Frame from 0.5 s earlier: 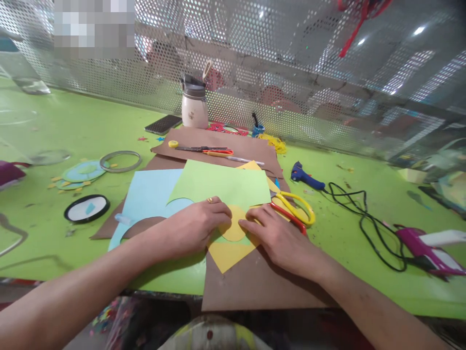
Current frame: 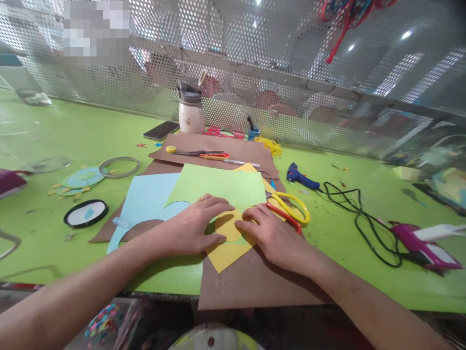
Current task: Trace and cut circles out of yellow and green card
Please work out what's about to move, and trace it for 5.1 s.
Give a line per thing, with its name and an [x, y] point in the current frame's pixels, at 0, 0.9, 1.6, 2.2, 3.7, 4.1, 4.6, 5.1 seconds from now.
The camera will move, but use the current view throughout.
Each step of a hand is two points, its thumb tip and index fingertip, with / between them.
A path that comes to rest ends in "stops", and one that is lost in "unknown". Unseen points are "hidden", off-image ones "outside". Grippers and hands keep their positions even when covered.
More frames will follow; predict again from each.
left hand: [222, 234]/[235, 215] [223, 235]/[235, 216] [224, 235]/[233, 219] [225, 233]/[231, 225] [224, 234]/[230, 227] [223, 234]/[229, 227] [208, 197]/[221, 198] [218, 227]/[221, 239]
right hand: [254, 231]/[236, 228] [253, 233]/[238, 227] [255, 222]/[243, 217] [253, 228]/[244, 230] [251, 233]/[246, 239] [247, 235]/[237, 229] [243, 239]/[236, 239] [242, 236]/[236, 236]

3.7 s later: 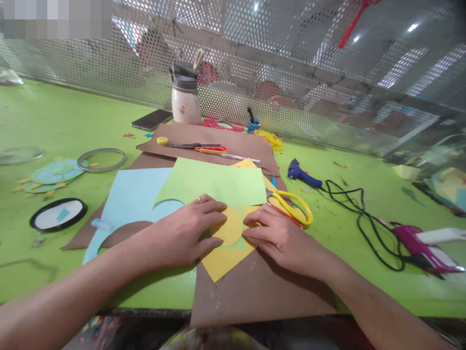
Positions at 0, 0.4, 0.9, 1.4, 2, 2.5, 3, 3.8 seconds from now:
silver-white pen: [241, 158] [241, 158] [241, 158] [241, 158] [241, 158] [229, 155] [282, 134] hidden
left hand: [220, 238]/[227, 230] [219, 238]/[226, 230] [203, 198]/[217, 198] [214, 230]/[216, 243] [211, 236]/[207, 251] [212, 243]/[210, 254] [210, 238]/[210, 253] [204, 228]/[218, 247]
right hand: [250, 237]/[245, 243] [246, 240]/[235, 233] [242, 244]/[233, 244] [240, 241]/[233, 240] [275, 177]/[274, 171] [225, 152]/[224, 147] [280, 137]/[272, 118] [297, 219]/[287, 209]

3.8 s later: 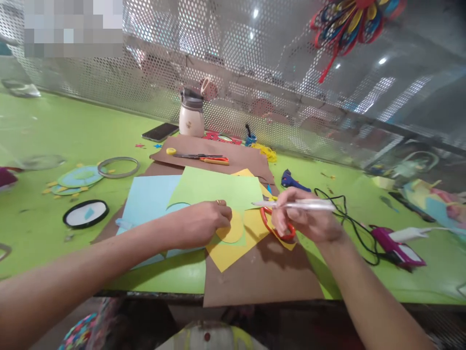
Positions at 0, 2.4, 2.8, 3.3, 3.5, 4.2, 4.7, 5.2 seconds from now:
silver-white pen: [294, 205] [237, 238] [236, 238] [240, 239] [241, 240] [240, 239] [244, 240] [246, 241]
right hand: [288, 213]/[281, 206] [238, 241]/[233, 241] [237, 242]/[233, 242] [239, 243]/[235, 243] [240, 243]/[236, 244] [239, 241]/[235, 243] [242, 243]/[238, 246] [243, 244]/[240, 247]

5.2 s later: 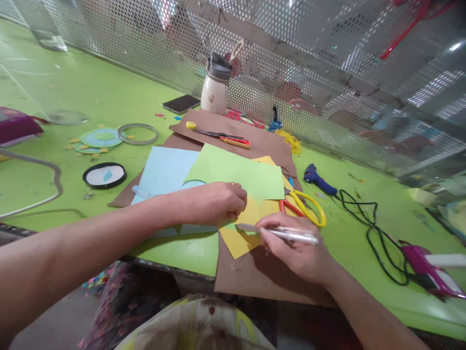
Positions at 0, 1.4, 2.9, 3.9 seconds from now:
silver-white pen: [279, 233] [285, 234] [293, 234] [286, 216]
left hand: [235, 213]/[232, 224] [235, 213]/[234, 224] [231, 214]/[249, 227] [233, 213]/[245, 225]
right hand: [262, 233]/[258, 235] [268, 234]/[264, 237] [275, 233]/[271, 239] [271, 215]/[272, 223]

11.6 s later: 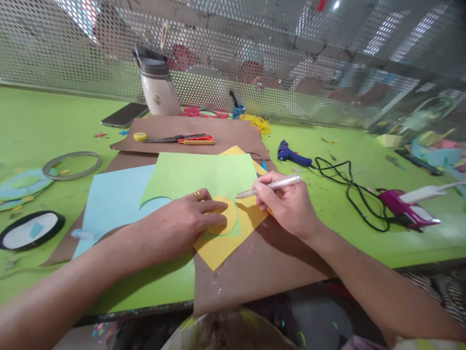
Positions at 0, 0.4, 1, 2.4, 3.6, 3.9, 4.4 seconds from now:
silver-white pen: [269, 187] [255, 176] [232, 173] [246, 177] [227, 183] stops
right hand: [254, 186]/[254, 194] [241, 176]/[244, 183] [220, 178]/[223, 185] [234, 180]/[236, 187] [216, 189]/[217, 196] stops

